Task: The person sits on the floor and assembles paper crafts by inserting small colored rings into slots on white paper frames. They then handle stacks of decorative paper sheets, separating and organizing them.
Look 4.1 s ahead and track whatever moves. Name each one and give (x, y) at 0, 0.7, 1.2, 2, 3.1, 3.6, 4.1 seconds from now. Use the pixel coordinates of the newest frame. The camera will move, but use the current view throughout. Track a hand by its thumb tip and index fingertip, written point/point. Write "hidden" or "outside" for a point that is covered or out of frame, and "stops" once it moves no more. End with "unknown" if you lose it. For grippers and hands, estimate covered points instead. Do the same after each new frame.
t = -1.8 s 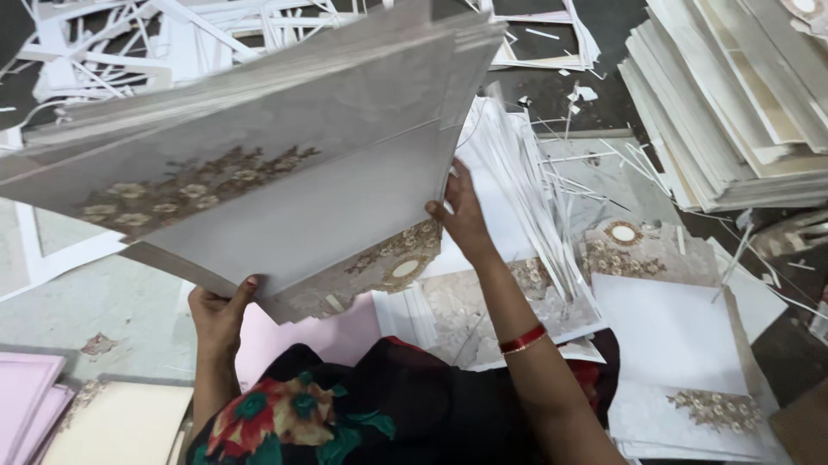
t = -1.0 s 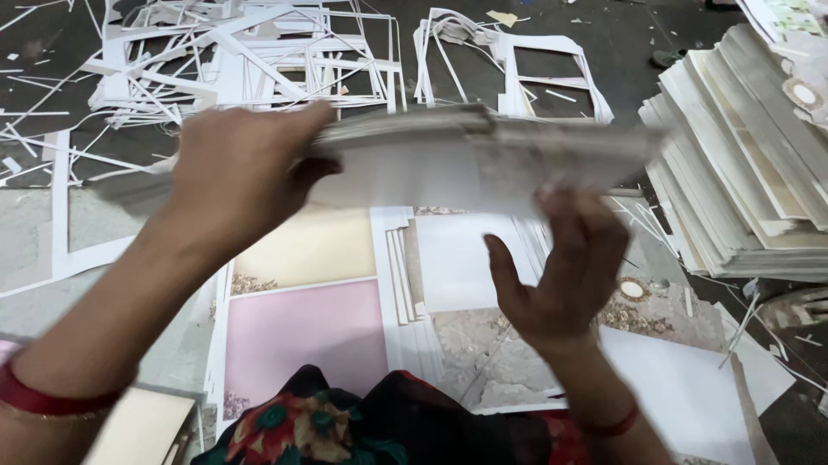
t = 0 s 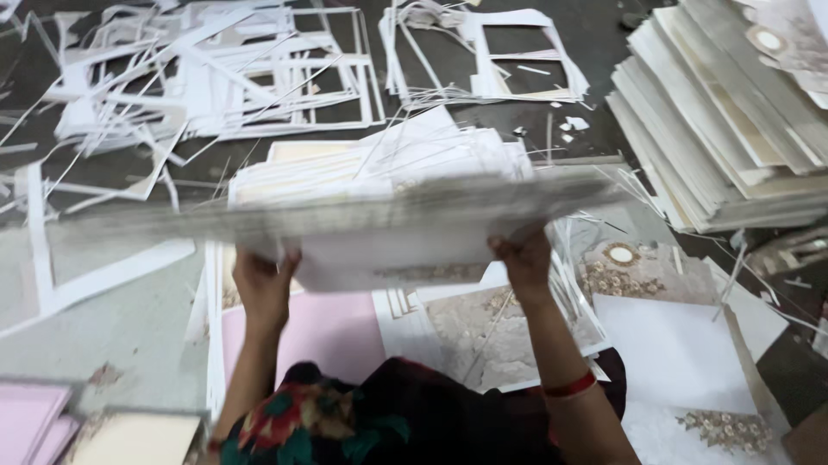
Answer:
stack of grey floral cards with white centre: (382, 232) (470, 204) (759, 327) (672, 353) (662, 344) stops
stack of white die-cut sheets with pink panels: (330, 316) (330, 316) (330, 316) (330, 316) (311, 323) stops
left hand: (298, 250)/(273, 236) (311, 241)/(299, 240) (660, 368)/(646, 335) (619, 464)/(633, 434) (228, 377)/(209, 386) (245, 371)/(200, 360) (230, 357)/(209, 360)
right hand: (489, 244)/(505, 223) (531, 202)/(561, 186) outside (697, 300)/(704, 292) (364, 301)/(396, 276) (362, 280)/(395, 276) (339, 294)/(379, 262)

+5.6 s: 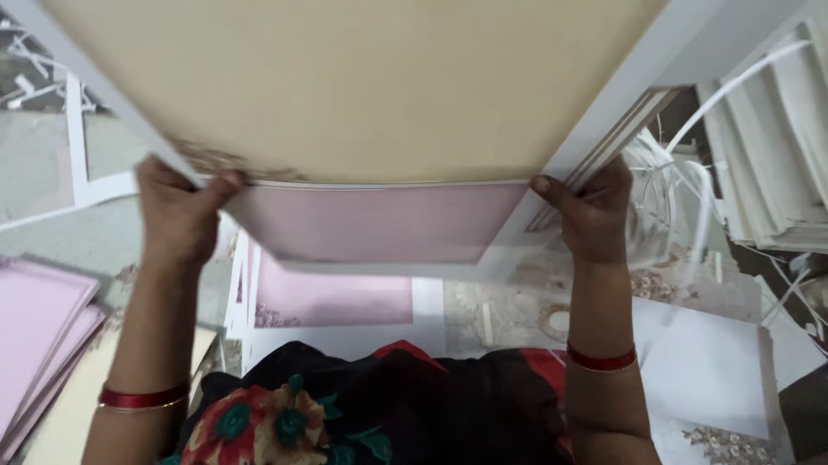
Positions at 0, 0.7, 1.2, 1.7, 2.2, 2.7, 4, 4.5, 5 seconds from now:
stack of white die-cut sheets with pink panels: (388, 194) (417, 204) (421, 214) (419, 250) (412, 246) (408, 259) (405, 271) (413, 266) (410, 262)
bundle of cream cards with floral corner: (362, 84) (395, 130) (404, 109) (397, 164) (392, 187) (385, 217) (398, 227) (407, 214) (387, 196)
left hand: (238, 179)/(224, 153) (307, 163)/(288, 126) (288, 116)/(265, 70) (321, 159)/(312, 137) (331, 195)/(326, 156) (333, 247)/(351, 208) (305, 233)/(336, 184) (329, 215)/(368, 181) (345, 181)/(359, 152)
right hand: (533, 183)/(560, 144) (541, 184)/(574, 147) (572, 164)/(585, 146) (524, 206)/(537, 209) (405, 134)/(430, 109) (443, 185)/(489, 175) (433, 180)/(487, 147) (425, 140)/(444, 116) (389, 176)/(408, 166)

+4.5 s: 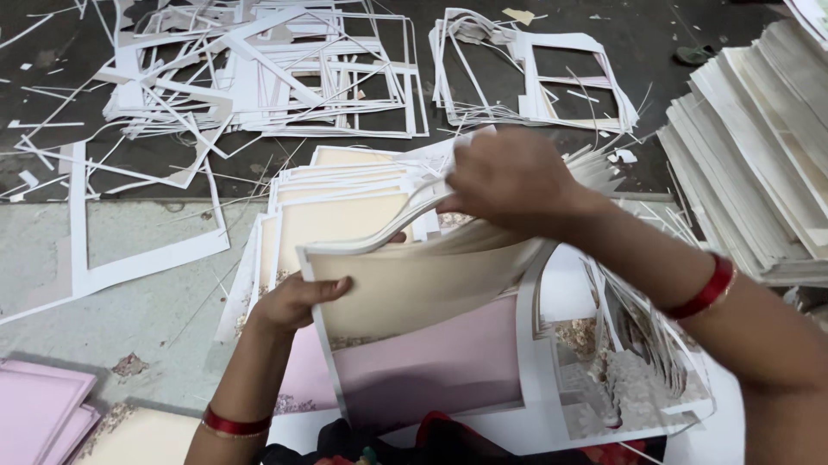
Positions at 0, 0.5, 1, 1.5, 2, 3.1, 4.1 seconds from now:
stack of white die-cut sheets with pink panels: (433, 336) (425, 330) (428, 329) (422, 332) (420, 339) (421, 337) (423, 349)
bundle of cream cards with floral corner: (420, 284) (397, 267) (413, 265) (404, 264) (411, 269) (422, 259) (437, 279)
left hand: (345, 292)/(378, 254) (356, 255)/(366, 226) (366, 237)/(358, 241) (379, 225)/(365, 233) (398, 239)/(371, 256) (350, 247)/(346, 237) (351, 244)/(348, 250)
right hand: (435, 216)/(450, 193) (400, 249)/(416, 237) (378, 259)/(385, 244) (377, 271)/(390, 257) (372, 287)/(380, 267) (361, 260)/(374, 245) (356, 273)/(373, 274)

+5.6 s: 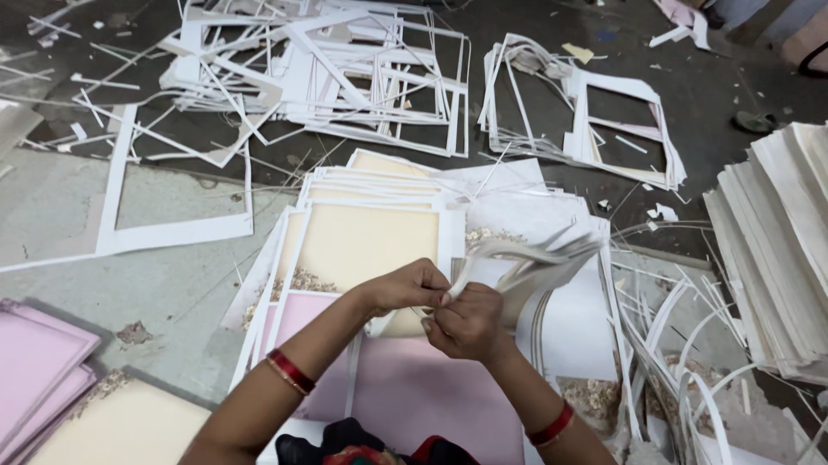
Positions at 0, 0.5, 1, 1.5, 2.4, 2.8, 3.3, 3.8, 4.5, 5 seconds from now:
stack of white die-cut sheets with pink panels: (446, 375) (445, 370) (437, 377) (434, 384) (444, 361) (458, 364) (464, 364) (455, 380) (472, 400) (468, 359)
bundle of cream cards with floral corner: (479, 297) (465, 293) (462, 299) (464, 305) (461, 296) (457, 296) (444, 292) (429, 305) (433, 326) (454, 299)
left hand: (448, 299)/(421, 302) (428, 231)/(401, 257) (443, 208)/(430, 232) (455, 208)/(439, 234) (402, 246)/(402, 228) (401, 286)/(395, 282) (466, 294)/(459, 280) (449, 345)/(446, 334) (472, 373)/(466, 373) (511, 324)/(515, 305)
right hand: (426, 317)/(438, 321) (379, 279)/(400, 285) (399, 275)/(422, 285) (412, 283)/(435, 298) (401, 286)/(423, 287) (485, 283)/(506, 271) (530, 251)/(547, 266) (463, 298)/(477, 302) (504, 333)/(520, 337) (572, 288)/(563, 286)

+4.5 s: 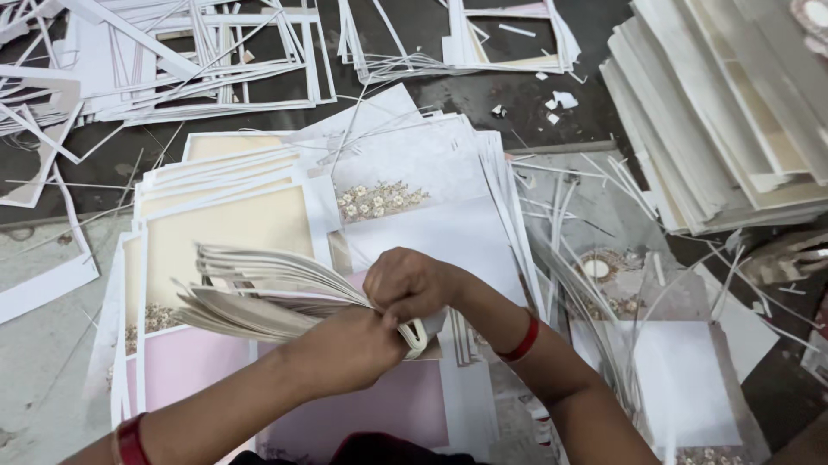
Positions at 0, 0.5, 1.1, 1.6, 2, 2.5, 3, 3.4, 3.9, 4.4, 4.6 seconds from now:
stack of white die-cut sheets with pink panels: (375, 387) (363, 345) (350, 360) (358, 351) (359, 358) (346, 363) (351, 359) (388, 344) (364, 350) (368, 352) (373, 357)
bundle of cream cards with floral corner: (310, 323) (326, 285) (303, 271) (328, 276) (329, 274) (326, 276) (326, 276) (334, 316) (344, 261) (358, 293) (374, 301)
left hand: (379, 351)/(372, 353) (405, 285)/(406, 262) (358, 305)/(373, 295) (392, 257)/(391, 235) (388, 253)/(377, 229) (396, 252)/(396, 225) (395, 264)/(391, 241) (401, 322)/(416, 307) (367, 262)/(364, 240) (394, 300)/(393, 293) (397, 323)/(398, 315)
right hand: (381, 311)/(409, 303) (447, 233)/(444, 229) (371, 279)/(378, 288) (426, 192)/(430, 212) (423, 164)/(426, 193) (425, 163)/(431, 178) (402, 225)/(414, 216) (454, 165)/(472, 176) (453, 219)/(461, 176) (407, 281)/(432, 251) (425, 280)/(444, 254)

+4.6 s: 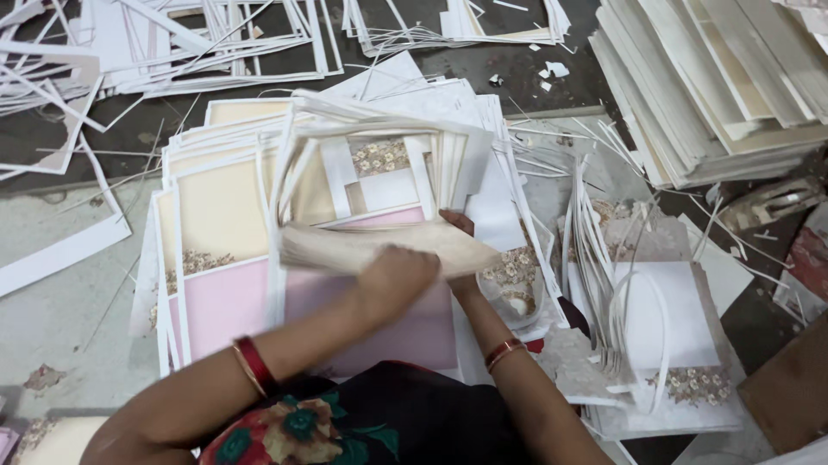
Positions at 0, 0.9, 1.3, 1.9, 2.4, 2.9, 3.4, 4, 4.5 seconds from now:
stack of white die-cut sheets with pink panels: (388, 297) (371, 282) (373, 279) (331, 259) stops
bundle of cream cards with floral corner: (388, 248) (151, 141) outside (374, 222) (357, 216) (35, 371) outside outside outside
pile of cream cards with floral corner: (58, 442) (58, 442) (58, 442) (58, 442) (58, 442) (58, 442) (58, 442) outside outside
left hand: (410, 267)/(410, 260) (129, 173)/(116, 163) outside (321, 257)/(315, 245) (333, 265)/(327, 251) (94, 411)/(99, 387) outside (182, 398)/(149, 365) outside
right hand: (432, 234)/(449, 211) (309, 238)/(325, 196) (305, 246)/(293, 228) (414, 241)/(425, 206) (446, 238)/(444, 200) (281, 233)/(259, 199) (410, 243)/(399, 236) (423, 256)/(410, 240) (406, 234)/(400, 237)

